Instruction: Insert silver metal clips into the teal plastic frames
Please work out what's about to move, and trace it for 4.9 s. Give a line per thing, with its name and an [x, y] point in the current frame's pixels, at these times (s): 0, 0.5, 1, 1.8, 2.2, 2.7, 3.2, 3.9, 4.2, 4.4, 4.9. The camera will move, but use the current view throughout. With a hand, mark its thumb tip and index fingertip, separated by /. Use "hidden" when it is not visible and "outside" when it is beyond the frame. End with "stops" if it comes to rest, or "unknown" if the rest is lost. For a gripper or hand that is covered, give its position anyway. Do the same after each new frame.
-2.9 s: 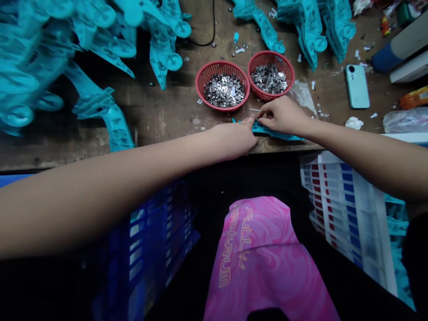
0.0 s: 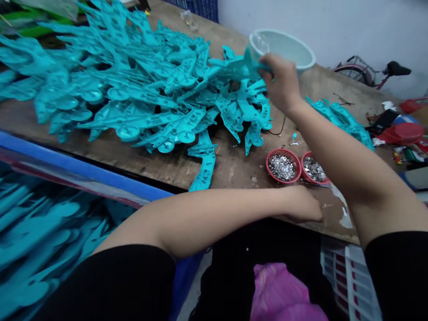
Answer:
teal plastic frame: [231, 70] [377, 11] [372, 213] [286, 197] [284, 193] [283, 193] [282, 194] [283, 191] stops
small silver metal clip: hidden hidden hidden hidden hidden hidden [318, 183] [308, 193] [306, 192] [307, 193] hidden
left hand: [305, 212]/[307, 220] [308, 209]/[311, 216] [330, 221]/[359, 214] [295, 219]/[300, 202] [286, 216]/[297, 208] [288, 218]/[297, 207] [287, 219]/[296, 208] [287, 219]/[298, 207] stops
right hand: [270, 64]/[259, 55] [392, 2]/outside [417, 233]/[406, 222] unknown

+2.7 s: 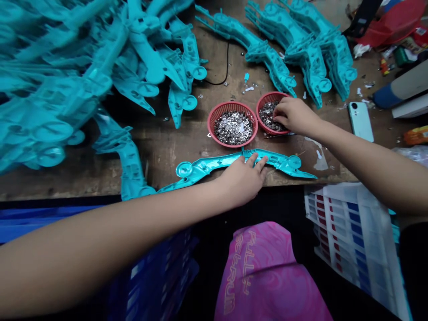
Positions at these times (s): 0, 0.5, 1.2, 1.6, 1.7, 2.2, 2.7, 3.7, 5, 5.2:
teal plastic frame: [242, 160] [241, 161] [240, 158] [241, 157] [241, 156] [241, 156] [254, 154] [245, 160] [245, 160] [248, 155]
small silver metal clip: hidden [279, 135] [275, 149] [273, 149] [274, 149] hidden hidden hidden hidden hidden
small silver metal clip: hidden hidden hidden hidden hidden hidden hidden [231, 114] [266, 144] hidden
left hand: [254, 184]/[266, 168] [253, 186]/[265, 169] [252, 185]/[266, 167] [252, 189]/[268, 167] [252, 189]/[267, 167] [253, 187]/[267, 165] [255, 170]/[264, 162] [228, 116]/[232, 114] [264, 148]/[266, 141] [257, 163]/[256, 156]
right hand: [274, 118]/[271, 118] [278, 137]/[276, 138] [279, 151]/[273, 154] [276, 150]/[271, 153] [277, 149]/[271, 152] [277, 151]/[275, 151] [274, 151]/[269, 150] [272, 140]/[272, 143] [268, 147]/[266, 150] [276, 146]/[271, 150]

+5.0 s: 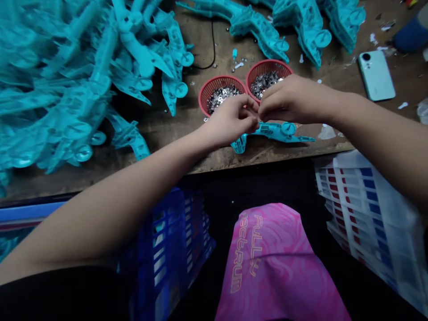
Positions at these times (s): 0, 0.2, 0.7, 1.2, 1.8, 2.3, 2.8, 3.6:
teal plastic frame: [241, 138] [245, 134] [246, 134] [245, 134] [245, 134] [246, 134] [246, 134] [249, 131]
left hand: [256, 122]/[259, 115] [254, 140]/[254, 135] [248, 147]/[261, 138] [249, 141]/[258, 137] [248, 146]/[261, 137] [249, 144]/[261, 137] [250, 143]/[263, 132] [245, 147]/[259, 127]
right hand: [260, 118]/[259, 123] [273, 120]/[268, 125] unknown

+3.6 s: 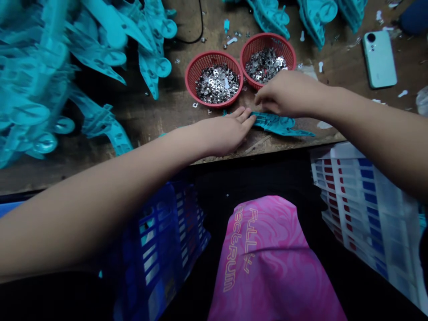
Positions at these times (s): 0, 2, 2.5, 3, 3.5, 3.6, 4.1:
thin metal tool: hidden hidden hidden hidden [281, 81] [280, 78] [267, 89]
left hand: [239, 137]/[255, 115] [242, 134]/[249, 124] [247, 128]/[254, 109] [247, 130]/[252, 112] [246, 133]/[257, 113] [245, 132]/[255, 114] [243, 123]/[253, 112]
right hand: [265, 104]/[258, 106] [276, 120]/[277, 119] unknown

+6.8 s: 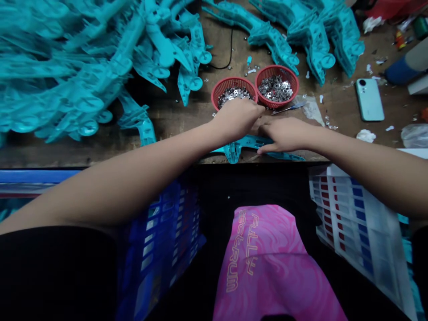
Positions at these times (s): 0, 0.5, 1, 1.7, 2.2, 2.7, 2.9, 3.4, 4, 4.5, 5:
teal plastic frame: [234, 148] [256, 129] [260, 83] [265, 21] [264, 30] stops
teal plastic frame: [156, 25] [156, 25] [156, 25] [156, 25] [153, 16] outside outside [257, 132] [249, 131] [243, 129] [247, 134]
small silver metal clip: hidden hidden hidden hidden hidden hidden hidden hidden hidden [282, 98] [280, 119]
left hand: [251, 118]/[257, 119] [295, 189]/[289, 195] [281, 183]/[278, 185] [281, 180]/[275, 185] [273, 181]/[274, 187] [274, 172]/[271, 177] [281, 169]/[278, 172] [263, 169]/[282, 145] [250, 169]/[266, 147] [252, 160]/[263, 140] [234, 105]/[240, 108]
right hand: [260, 150]/[262, 137] [286, 128]/[282, 119] unknown

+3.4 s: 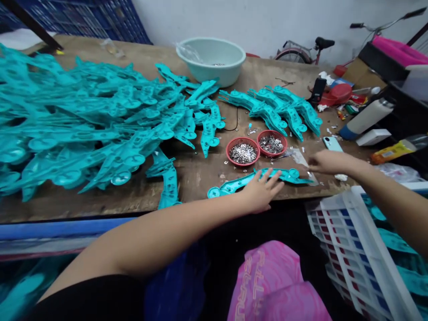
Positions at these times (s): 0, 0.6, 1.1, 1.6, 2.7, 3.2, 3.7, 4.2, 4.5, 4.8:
teal plastic frame: [262, 176] [255, 175] [252, 174] [259, 179] stops
small silver metal clip: hidden hidden [278, 151] [278, 165] hidden [276, 168] hidden hidden hidden hidden
left hand: [269, 207]/[282, 185] [257, 207]/[268, 187] [259, 199]/[266, 181] [242, 155]/[244, 156] [243, 157]/[248, 154] [253, 161]/[255, 158] [253, 159]/[260, 156] [264, 156]/[264, 147] [262, 158]/[267, 147] [263, 174]/[266, 164]
right hand: [303, 167]/[308, 168] [269, 149]/[268, 150] [278, 154]/[278, 157] [279, 167]/[277, 169] unknown

